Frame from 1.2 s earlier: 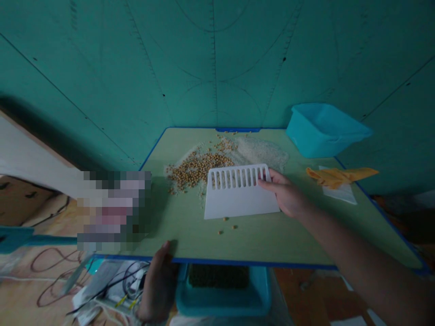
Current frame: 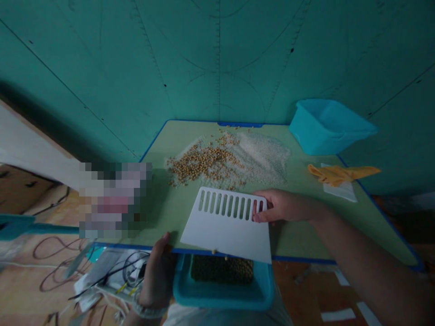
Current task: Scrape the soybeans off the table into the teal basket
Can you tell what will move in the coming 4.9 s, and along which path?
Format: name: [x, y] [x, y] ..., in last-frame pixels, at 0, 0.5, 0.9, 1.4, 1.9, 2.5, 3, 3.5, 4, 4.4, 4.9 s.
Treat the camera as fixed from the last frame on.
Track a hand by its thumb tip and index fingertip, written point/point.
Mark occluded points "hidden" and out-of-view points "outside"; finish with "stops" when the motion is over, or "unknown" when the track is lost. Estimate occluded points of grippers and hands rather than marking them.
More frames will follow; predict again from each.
white slotted plastic scraper: [228, 224] [237, 214] [251, 170] [254, 169] [249, 174] [245, 182] [241, 189] [239, 195] [236, 201] [235, 207] [231, 217]
left hand: [174, 236]/[179, 222] [174, 236]/[178, 223] [175, 235]/[178, 230] [173, 237]/[179, 229] [173, 235]/[177, 225] [174, 236]/[178, 229] [174, 236]/[177, 233] [174, 236]/[177, 232] [175, 237]/[183, 228] [175, 235]/[181, 228] [175, 237]/[177, 235]
right hand: [255, 222]/[250, 216] [256, 196]/[256, 197] [273, 159]/[276, 159] [275, 158]/[277, 157] [271, 161]/[273, 162] [265, 166]/[266, 166] [260, 171]/[261, 171] [258, 176]/[257, 174] [254, 180]/[254, 179] [253, 185]/[254, 183] [251, 203]/[253, 199]

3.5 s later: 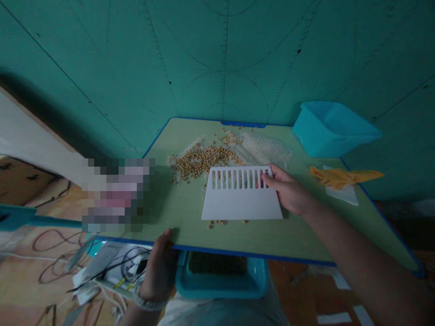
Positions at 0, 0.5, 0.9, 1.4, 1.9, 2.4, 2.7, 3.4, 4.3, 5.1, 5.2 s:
white slotted plastic scraper: [241, 194] [238, 200] [237, 205] [232, 216] [231, 221] [230, 223] [231, 223] [237, 208] [237, 197] stops
left hand: [175, 232]/[179, 228] [176, 233]/[184, 225] [176, 232]/[182, 224] [176, 233]/[178, 231] [176, 232]/[184, 221] [177, 233]/[185, 224] [176, 233]/[181, 222] [176, 233]/[179, 233] [175, 232]/[180, 226] [175, 232]/[179, 220] [174, 233]/[180, 220]
right hand: [260, 176]/[260, 174] [257, 180]/[256, 179] [256, 184]/[256, 183] [253, 202]/[255, 198] [257, 216]/[259, 209] [256, 228]/[240, 217] [256, 228]/[239, 215] [260, 196]/[253, 189] [257, 192]/[252, 186] stops

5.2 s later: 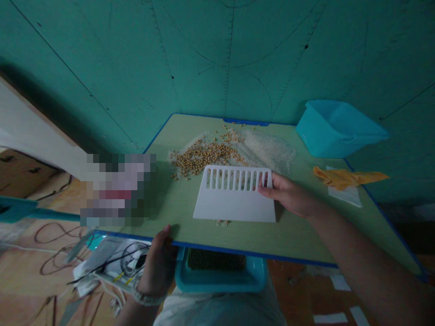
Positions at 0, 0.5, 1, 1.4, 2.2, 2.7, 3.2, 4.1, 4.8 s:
white slotted plastic scraper: [236, 194] [233, 203] [234, 200] [231, 207] [250, 175] [252, 205] [279, 165] [270, 176] [266, 185]
right hand: [256, 190]/[253, 184] [255, 196]/[251, 189] [254, 195]/[249, 188] [253, 203]/[252, 198] [271, 173]/[268, 162] [268, 189]/[262, 179] [295, 156]/[296, 147] [286, 164]/[283, 156] [283, 174]/[276, 164]

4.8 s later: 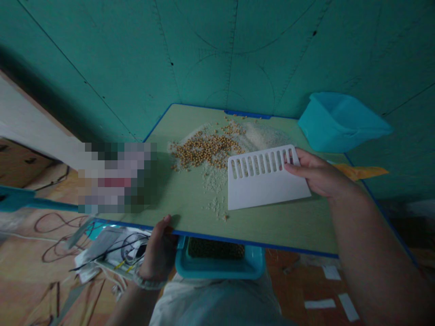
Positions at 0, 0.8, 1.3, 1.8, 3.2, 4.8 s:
white slotted plastic scraper: [266, 177] [259, 185] [258, 192] [262, 206] [236, 209] [272, 154]
right hand: [283, 166]/[277, 157] [276, 173]/[268, 161] [275, 178]/[266, 168] [283, 203]/[269, 191] [258, 211]/[252, 203] [292, 143]/[292, 145]

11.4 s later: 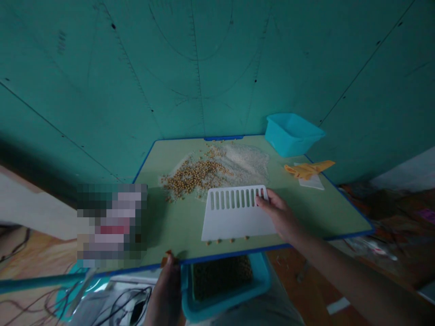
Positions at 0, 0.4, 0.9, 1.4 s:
white slotted plastic scraper: [238, 214] [234, 221] [231, 228] [249, 202]
left hand: [181, 255]/[182, 249] [184, 252]/[193, 245] stops
right hand: [256, 197]/[256, 199] [253, 203]/[253, 205] [252, 213]/[253, 215] [273, 196]/[272, 192]

